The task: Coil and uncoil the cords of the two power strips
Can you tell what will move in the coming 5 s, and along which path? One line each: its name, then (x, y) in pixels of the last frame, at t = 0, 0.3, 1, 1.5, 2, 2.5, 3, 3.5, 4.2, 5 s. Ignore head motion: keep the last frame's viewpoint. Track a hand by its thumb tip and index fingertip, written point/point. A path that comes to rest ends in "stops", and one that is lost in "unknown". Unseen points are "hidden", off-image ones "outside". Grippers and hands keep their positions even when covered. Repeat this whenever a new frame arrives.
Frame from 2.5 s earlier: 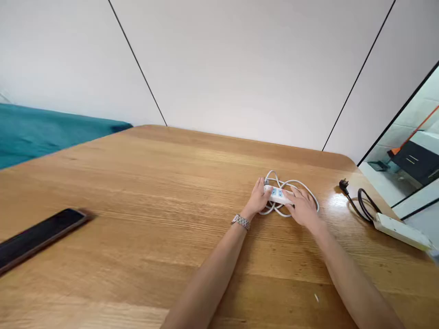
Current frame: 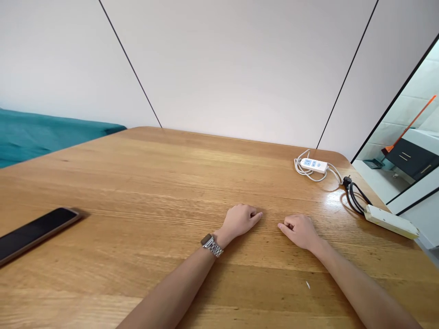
small white power strip with light grey cord: (314, 165) (314, 165) (314, 165) (314, 165) (314, 165) (314, 165) (314, 165) (312, 154) (299, 166) (291, 164)
cream power strip with black cord: (391, 222) (391, 222) (398, 227) (395, 225) (387, 224) (378, 222) (377, 221) (393, 228) (402, 230) (400, 227)
left hand: (260, 213)/(250, 225) (260, 213)/(251, 224) (260, 212)/(252, 223) (261, 212)/(253, 223) (261, 212)/(256, 222) (261, 213)/(256, 223) (262, 213)/(256, 223) (270, 200)/(265, 211) (288, 176)/(285, 176) (305, 160)/(308, 178)
right hand: (280, 224)/(287, 235) (319, 197)/(317, 197) (350, 197)/(361, 194) (352, 198)/(352, 198) unknown

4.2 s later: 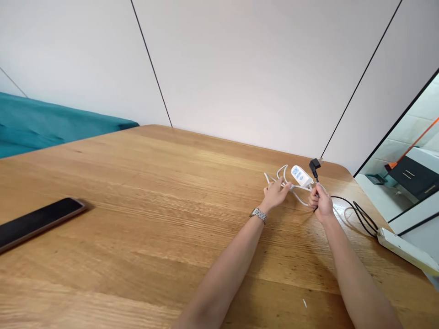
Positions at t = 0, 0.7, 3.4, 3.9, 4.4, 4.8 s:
cream power strip with black cord: (408, 252) (408, 251) (355, 225) (356, 228) (360, 232) (362, 234)
left hand: (291, 186)/(288, 185) (311, 172)/(312, 189) unknown
right hand: (317, 182)/(315, 195) (313, 184)/(307, 199) (317, 240)/(315, 235) (273, 225)/(276, 225) (297, 184)/(290, 197) (279, 201)/(277, 213)

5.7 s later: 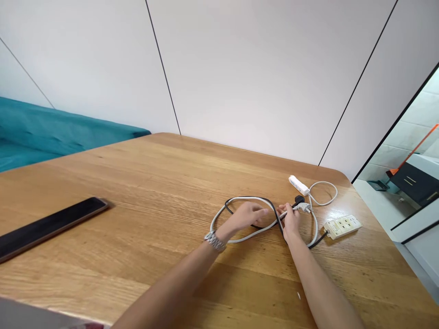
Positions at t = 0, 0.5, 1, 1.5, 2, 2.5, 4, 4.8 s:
cream power strip with black cord: (341, 225) (339, 224) (336, 224) (325, 225) (321, 224) (319, 222) (327, 221) (323, 230)
left hand: (267, 206)/(265, 210) (233, 208)/(229, 204) (216, 193)/(208, 200) (220, 191)/(215, 202) (223, 188)/(229, 201) (245, 215)/(232, 233) (277, 182)/(273, 184) unknown

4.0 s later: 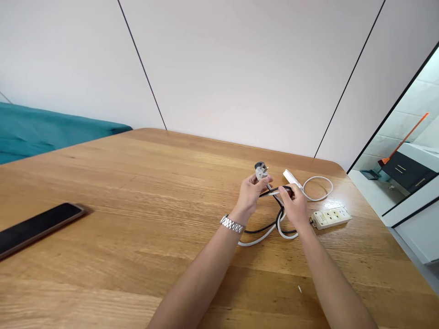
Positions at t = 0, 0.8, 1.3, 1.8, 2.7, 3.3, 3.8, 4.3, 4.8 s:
small white power strip with light grey cord: (293, 180) (293, 182) (292, 181) (289, 180) (275, 183) (234, 188) (195, 173) (153, 156) (153, 156)
cream power strip with black cord: (331, 218) (323, 224) (319, 224) (296, 224) (253, 223) (238, 216) (177, 195) (121, 175) (121, 175)
right hand: (280, 187)/(281, 191) (289, 195)/(290, 207) (318, 201)/(322, 195) (307, 195)/(305, 205) (270, 187)/(271, 185) (281, 211)/(275, 214) (288, 226)/(288, 241) (283, 230)/(300, 238) (291, 218)/(303, 230)

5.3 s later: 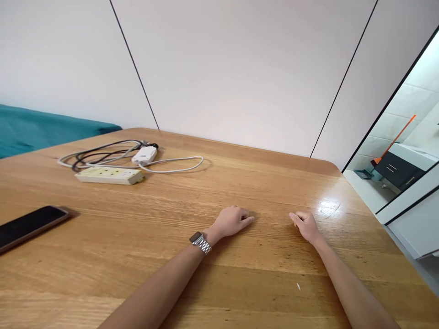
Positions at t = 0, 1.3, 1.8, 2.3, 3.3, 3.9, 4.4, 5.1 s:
left hand: (252, 217)/(240, 226) (248, 212)/(238, 220) (248, 211)/(239, 220) (248, 209)/(236, 218) (248, 209)/(241, 215) (251, 213)/(252, 205) (249, 209)/(234, 215) (248, 213)/(235, 219)

